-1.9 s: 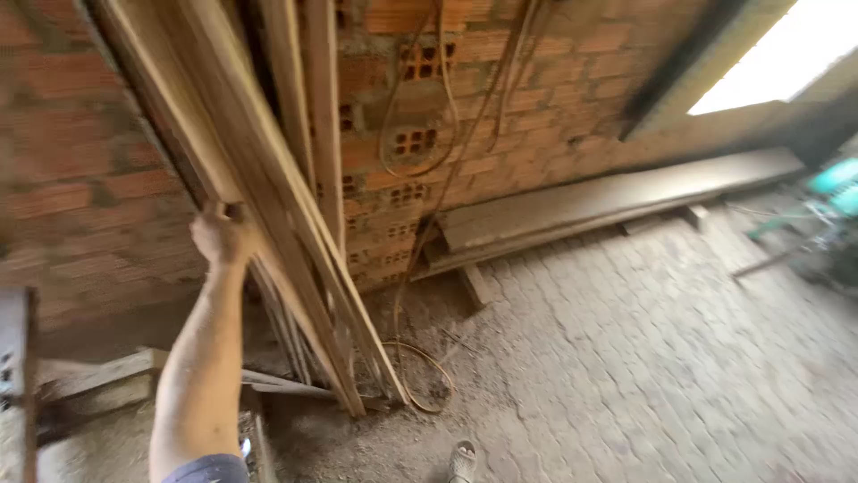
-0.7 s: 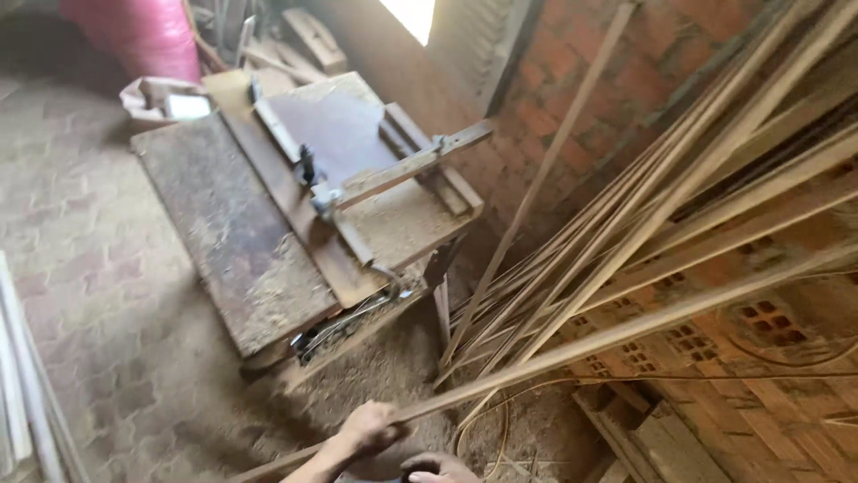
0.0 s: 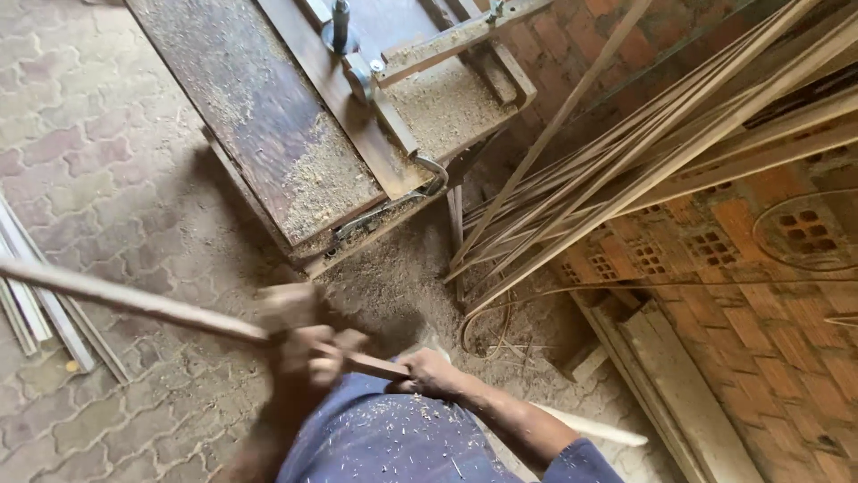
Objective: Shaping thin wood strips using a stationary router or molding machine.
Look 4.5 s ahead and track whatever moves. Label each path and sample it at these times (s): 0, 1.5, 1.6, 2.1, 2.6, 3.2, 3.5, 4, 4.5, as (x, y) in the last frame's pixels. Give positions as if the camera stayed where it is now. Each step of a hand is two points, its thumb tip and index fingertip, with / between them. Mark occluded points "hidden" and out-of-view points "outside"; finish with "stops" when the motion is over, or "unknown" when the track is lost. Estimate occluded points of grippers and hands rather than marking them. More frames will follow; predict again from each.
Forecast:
long thin wood strip: (355, 361) (477, 216) (456, 227) (453, 231) (485, 250) (472, 259) (474, 212) (468, 197) (461, 199)
left hand: (356, 343)/(320, 337) (434, 157)/(444, 158) (443, 130)/(447, 145) (459, 201)/(461, 216) (479, 202)/(482, 209) (450, 159)/(440, 161) (425, 130)/(423, 127) (434, 114)/(433, 105) (434, 137)/(408, 128)
right hand: (391, 385)/(401, 385) (525, 349)/(523, 376) (530, 366)/(523, 391) (536, 366)/(536, 390) (554, 358)/(556, 386) (548, 329)/(550, 355) (530, 300)/(533, 323) (528, 292)/(533, 317) (526, 288)/(531, 312)

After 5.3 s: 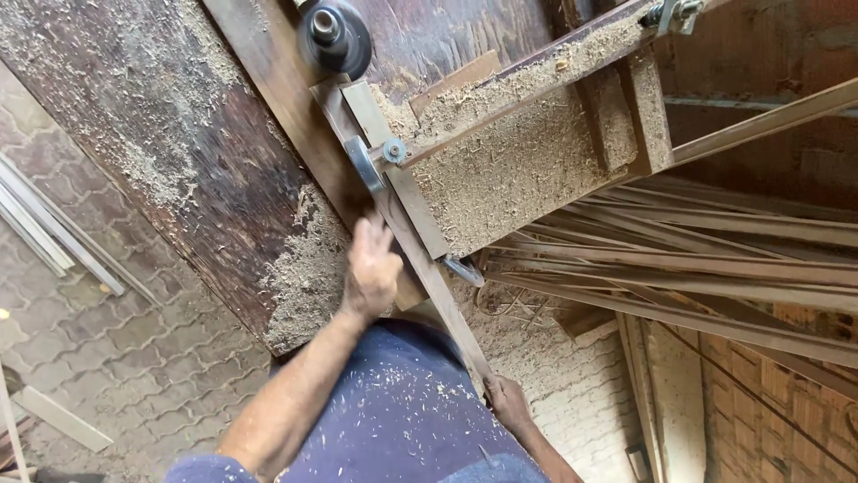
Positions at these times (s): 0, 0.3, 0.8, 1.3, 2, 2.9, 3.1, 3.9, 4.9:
long thin wood strip: (426, 271) (421, 259) (417, 253) (415, 249) (418, 250) (417, 251) (413, 250) (418, 245) (411, 196)
left hand: (394, 264)/(382, 222) (398, 275)/(379, 224) (391, 271)/(374, 222) (386, 267)/(368, 215) (387, 250)/(369, 206) (413, 302)/(400, 251) (408, 300)/(411, 257) (172, 61)/(174, 42) outside
right hand: (490, 376)/(489, 401) (492, 374)/(490, 398) (487, 368)/(489, 393) (483, 366)/(489, 390) (479, 366)/(475, 386) (468, 361)/(474, 391) (467, 360)/(470, 388) (467, 354)/(463, 381) (473, 322)/(482, 329)

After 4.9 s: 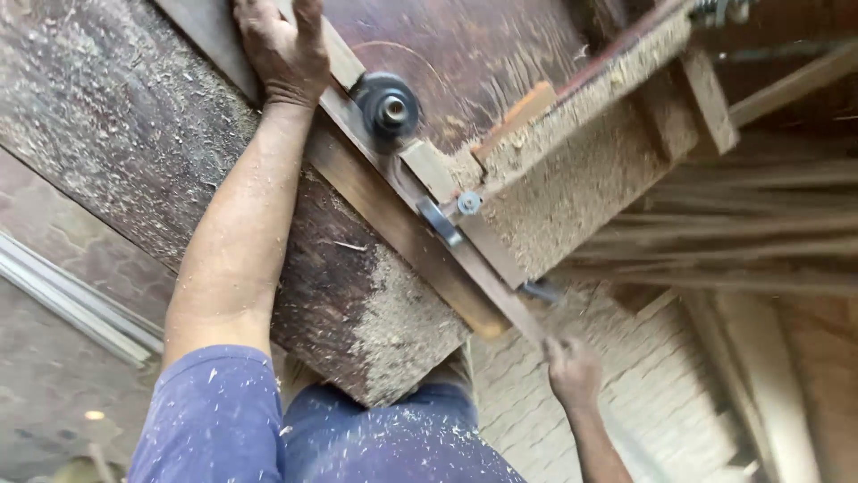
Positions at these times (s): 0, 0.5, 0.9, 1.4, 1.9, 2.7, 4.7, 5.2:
long thin wood strip: (472, 264) (483, 262) (474, 245) (473, 232) (477, 237) (475, 228) (454, 215) (489, 217)
left hand: (313, 4)/outside outside outside outside outside outside outside outside
right hand: (549, 342)/(558, 344) (524, 306)/(510, 313) (515, 294)/(501, 295) (507, 277)/(495, 280) (496, 267)/(485, 268) (527, 284)/(516, 286) (522, 258)/(502, 261) (532, 255)/(512, 259)

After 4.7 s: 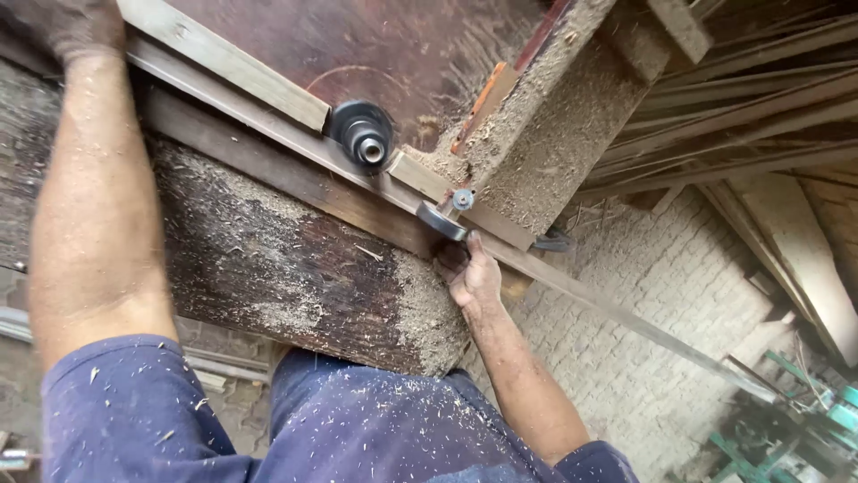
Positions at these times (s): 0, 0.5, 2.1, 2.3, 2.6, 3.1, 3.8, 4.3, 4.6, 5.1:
long thin wood strip: (409, 201) (430, 206) (425, 191) (420, 196) (415, 191) (426, 194) (441, 210) (459, 212) stops
left hand: outside (170, 8)/(86, 6) unknown
right hand: (476, 234)/(466, 236) (487, 228)/(473, 232) (489, 221)/(476, 225) (479, 219)/(468, 229) (473, 218)/(460, 216) (536, 252)/(527, 256) (529, 246)/(515, 250) (521, 232)/(508, 243) (520, 231)/(503, 243) (531, 242)/(504, 244)

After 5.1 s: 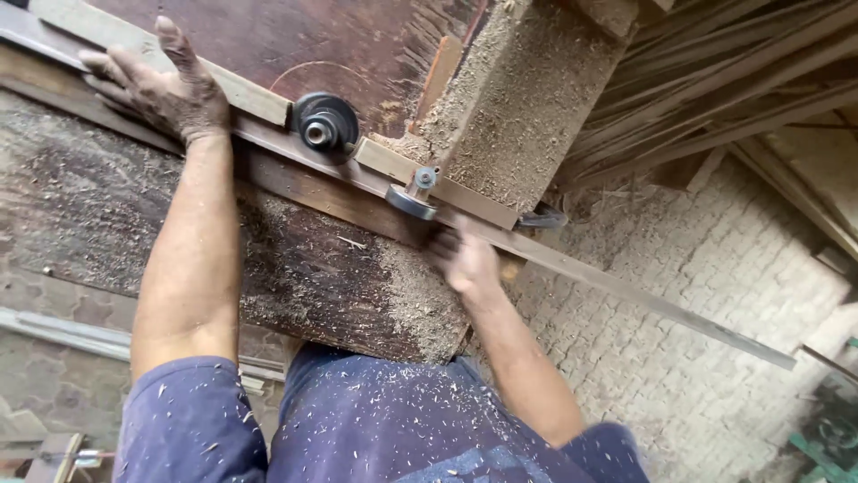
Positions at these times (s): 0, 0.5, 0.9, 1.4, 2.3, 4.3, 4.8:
long thin wood strip: (378, 186) (386, 183) (396, 186) (407, 197) (399, 195) (426, 224) (410, 206)
left hand: (167, 30)/(109, 39) (149, 30)/(75, 22) (142, 14)/(61, 7) (120, 5)/(60, 11) (212, 52)/(143, 65) (133, 65)/(137, 64) (209, 71)/(136, 75)
right hand: (465, 217)/(448, 223) (520, 234)/(512, 238) (511, 230)/(502, 233) (501, 234)/(488, 236) (469, 222)/(460, 224) (496, 245)/(480, 244) (476, 230)/(466, 224)

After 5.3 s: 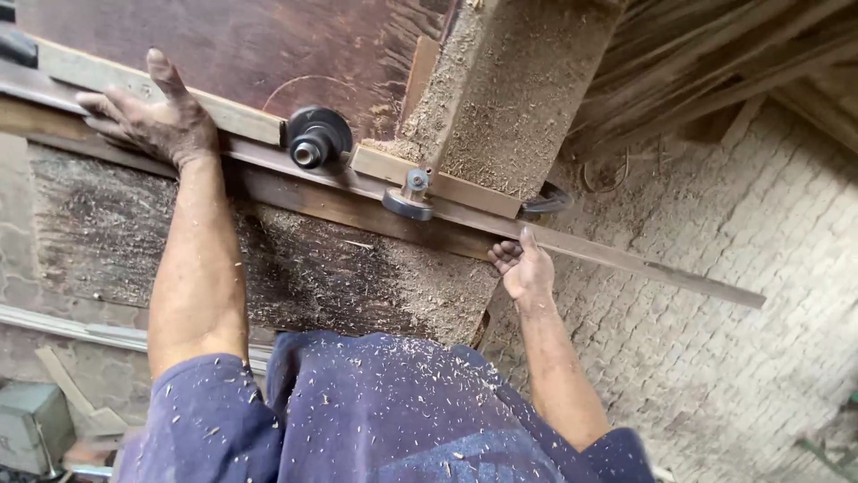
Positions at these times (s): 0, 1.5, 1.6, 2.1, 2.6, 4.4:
long thin wood strip: (369, 189) (373, 192) (374, 192) (373, 193) (360, 181) (398, 203)
left hand: (157, 61)/(99, 76) (65, 32)/(104, 63) (70, 41)/(106, 54) (68, 40)/(52, 33) (150, 61)/(96, 70) (187, 96)/(142, 113)
right hand: (530, 233)/(521, 237) (472, 218)/(469, 223) (472, 214)/(466, 218) (462, 223)/(451, 209) (527, 224)/(519, 219) (504, 224)/(480, 233)

